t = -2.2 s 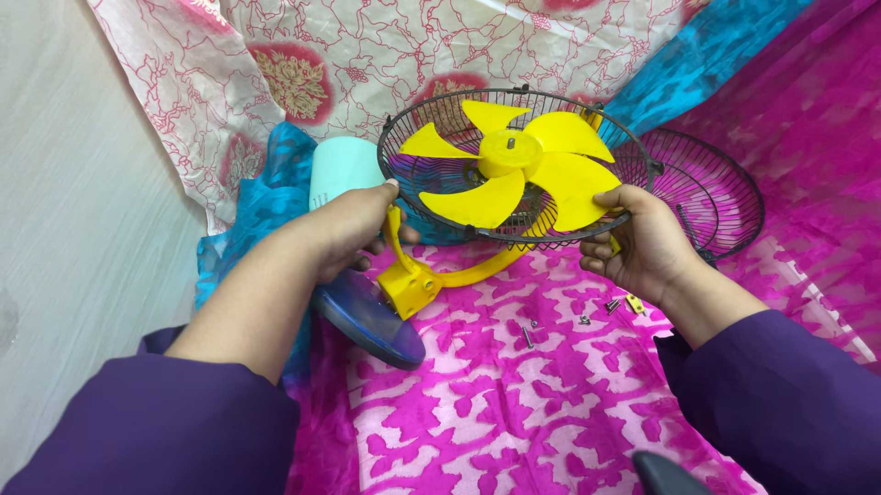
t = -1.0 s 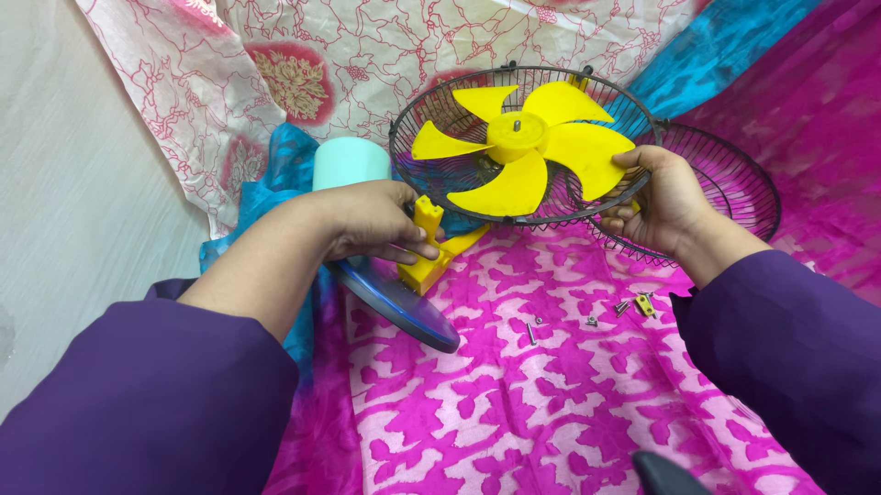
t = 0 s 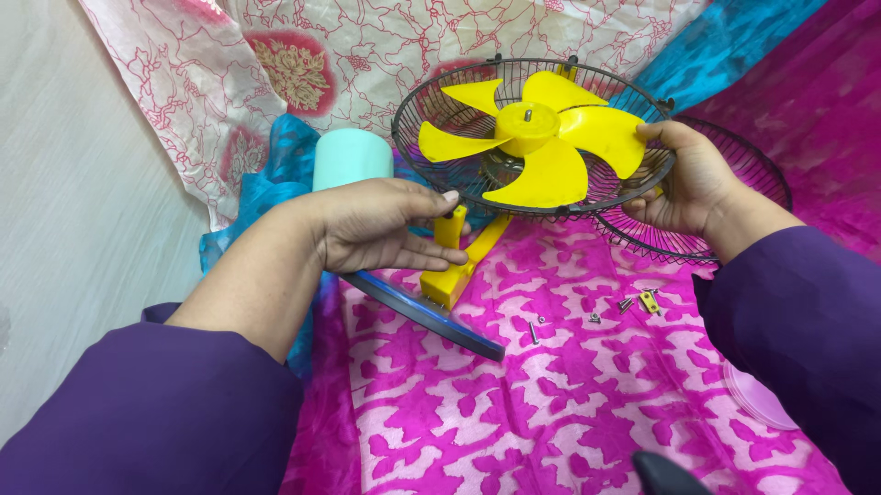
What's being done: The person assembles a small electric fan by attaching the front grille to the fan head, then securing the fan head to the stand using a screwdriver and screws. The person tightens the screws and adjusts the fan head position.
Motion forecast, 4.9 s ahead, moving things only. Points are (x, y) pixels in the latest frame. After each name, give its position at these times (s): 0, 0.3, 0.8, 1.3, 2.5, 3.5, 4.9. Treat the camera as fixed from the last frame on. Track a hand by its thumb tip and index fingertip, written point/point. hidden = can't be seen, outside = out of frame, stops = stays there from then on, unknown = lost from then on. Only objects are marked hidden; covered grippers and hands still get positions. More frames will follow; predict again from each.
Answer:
yellow-bladed fan with stand and blue base: (513, 159) (503, 159) (501, 162) (495, 164) (492, 160) (494, 159) (499, 165)
small yellow plastic clamp piece: (658, 190) (650, 185) (583, 127) (469, 195) (449, 202) (453, 212) (472, 207)
black-handled screwdriver: (708, 260) (708, 260) (708, 260) (708, 260) (708, 260) (708, 260) (731, 261)
left hand: (456, 196)/(463, 221) (439, 204)/(451, 223) (452, 205)/(468, 218) (437, 193)/(477, 218) (431, 184)/(478, 216) (447, 190)/(479, 216) (457, 192)/(486, 218)
right hand: (643, 126)/(619, 146) (641, 130)/(647, 160) (570, 131)/(569, 100) (477, 187)/(462, 175) (466, 202)/(459, 189) (468, 221)/(468, 203) (706, 280)/(719, 268)

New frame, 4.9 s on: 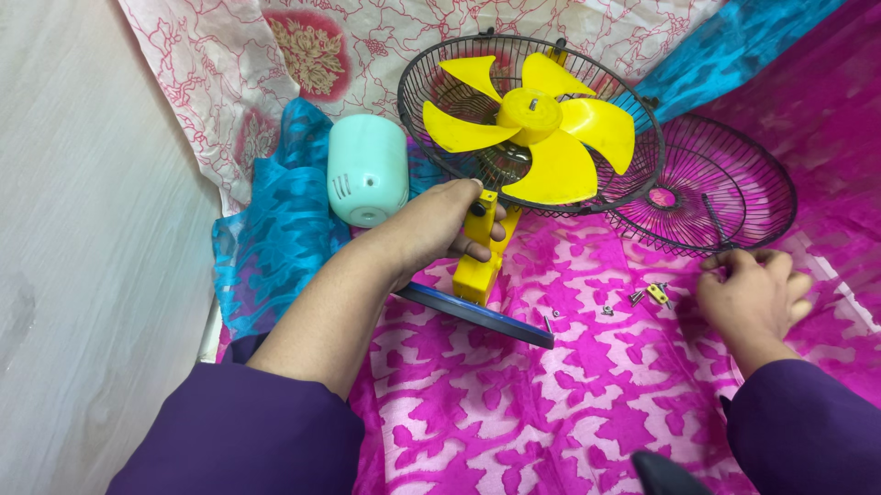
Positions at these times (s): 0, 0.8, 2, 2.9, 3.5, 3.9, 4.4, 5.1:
small yellow plastic clamp piece: (487, 197) (495, 199) (494, 196) (509, 203) (509, 202) (510, 203) stops
black-handled screwdriver: (731, 261) (788, 207) outside outside outside outside outside outside
left hand: (474, 180)/(500, 208) (482, 180)/(506, 211) (482, 179)/(508, 214) (502, 189)/(514, 214) (499, 190)/(509, 211) (503, 191)/(512, 215) (508, 193)/(512, 218) (510, 190)/(513, 217)
right hand: (705, 279)/(717, 268) (759, 203)/(840, 174) outside outside outside outside outside (567, 11)/outside

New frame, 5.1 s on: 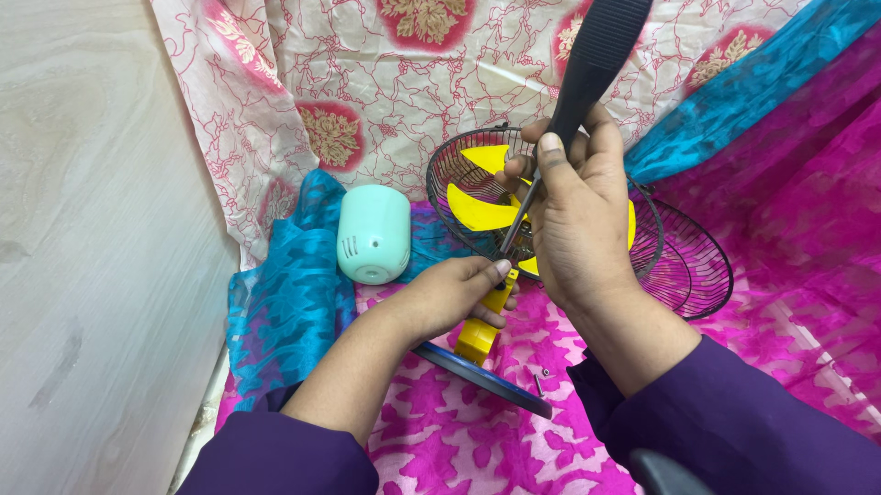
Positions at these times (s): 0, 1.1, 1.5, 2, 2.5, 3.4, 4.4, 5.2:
black-handled screwdriver: (567, 121) (622, 187) (640, 175) (575, 154) (584, 139) (528, 129) stops
right hand: (550, 140)/(571, 92) (604, 180)/(601, 172) (615, 172)/(637, 152) (555, 154)/(591, 108) (546, 148)/(561, 120) (483, 157)/(513, 117) (489, 153)/(495, 139) (516, 143)/(501, 131)

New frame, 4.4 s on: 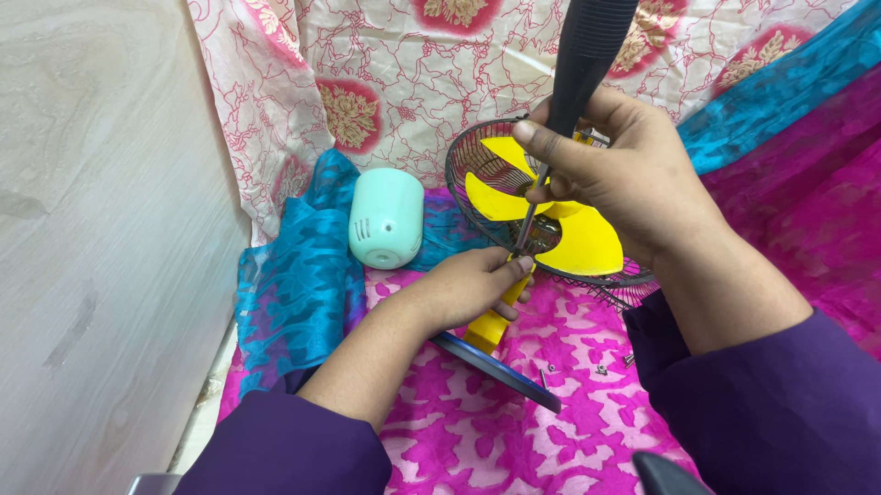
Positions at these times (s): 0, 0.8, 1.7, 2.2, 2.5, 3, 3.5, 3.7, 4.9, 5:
black-handled screwdriver: (564, 110) (566, 107) (591, 114) (553, 108) (519, 109) (529, 111) (599, 115) (587, 110) (635, 135) (673, 152)
left hand: (529, 262)/(522, 282) (533, 265)/(527, 281) (541, 266)/(520, 289) (545, 272)/(525, 290) (548, 273)/(526, 291) (553, 276)/(527, 291) (537, 261)/(521, 283) (539, 263)/(523, 284) (548, 270)/(522, 288) (547, 269)/(522, 287)
right hand: (524, 133)/(529, 120) (553, 123)/(536, 111) (553, 139)/(546, 136) (525, 154)/(535, 139) (488, 151)/(508, 134) (529, 137)/(516, 126) (568, 136)/(582, 100) (563, 132)/(560, 109) (612, 140)/(632, 141) (653, 146)/(657, 141)

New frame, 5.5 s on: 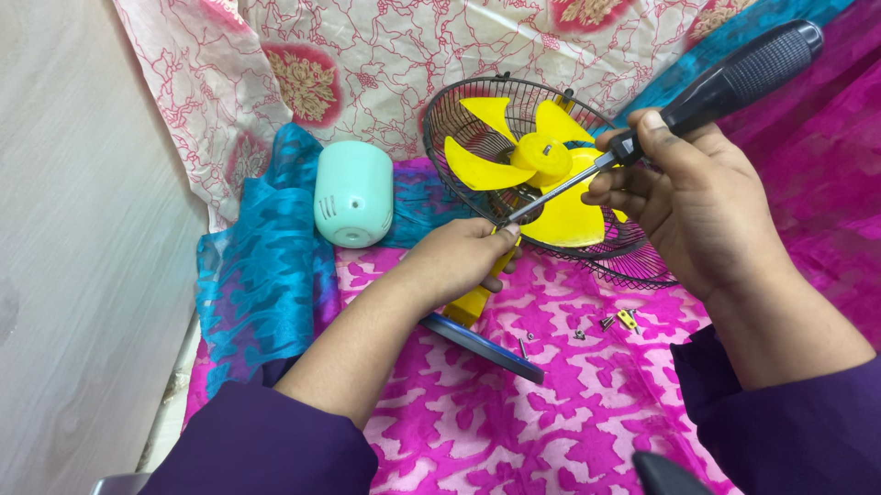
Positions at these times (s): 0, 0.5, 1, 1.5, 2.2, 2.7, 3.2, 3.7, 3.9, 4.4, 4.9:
black-handled screwdriver: (663, 124) (654, 101) (629, 82) (567, 65) (573, 74) (564, 72) (562, 62) (566, 73) (564, 73) (549, 78) (576, 72)
left hand: (517, 232)/(507, 255) (511, 231)/(507, 251) (493, 228)/(502, 243) (504, 225)/(504, 246) (525, 235)/(501, 258) (524, 231)/(502, 255) (528, 234)/(505, 256) (524, 231)/(502, 257) (524, 230)/(500, 257) (535, 240)/(507, 261) (538, 237)/(514, 257)
right hand: (652, 118)/(632, 122) (639, 99)/(621, 93) (612, 81)/(600, 80) (533, 97)/(544, 71) (572, 98)/(548, 82) (543, 104)/(541, 86) (541, 100)/(535, 72) (553, 106)/(545, 81) (549, 102)/(550, 76) (515, 91)/(554, 72) (579, 95)/(564, 90)

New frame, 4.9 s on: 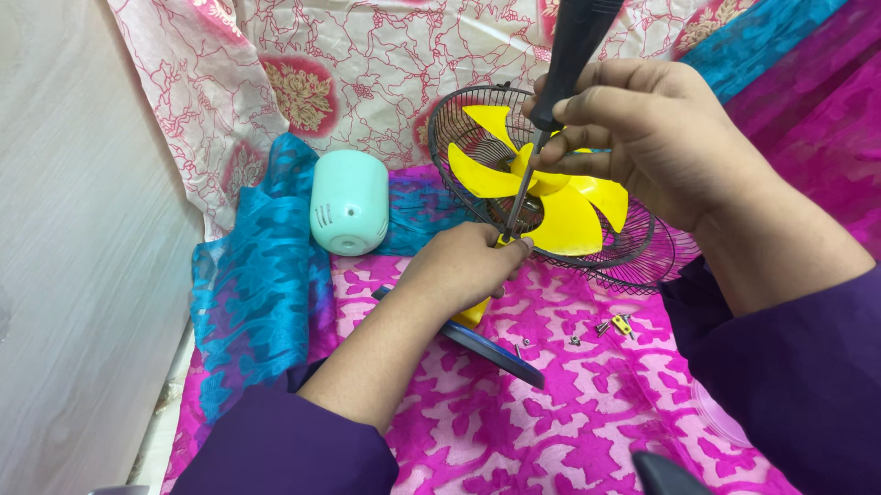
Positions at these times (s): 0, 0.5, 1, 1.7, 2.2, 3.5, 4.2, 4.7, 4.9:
small yellow plastic clamp piece: (507, 241) (501, 236) (502, 237) (493, 234) stops
black-handled screwdriver: (559, 85) (584, 88) (600, 96) (568, 86) (531, 67) (561, 85) (552, 81) stops
left hand: (529, 246)/(506, 265) (529, 242)/(506, 264) (524, 242)/(502, 268) (516, 240)/(496, 266) stops
right hand: (563, 107)/(549, 102) (570, 121)/(568, 91) (570, 132)/(569, 90) (544, 116)/(537, 95) (526, 84)/(509, 74) (532, 100)/(532, 97) (537, 116)/(529, 92) (532, 115)/(535, 93) (529, 114)/(524, 81)

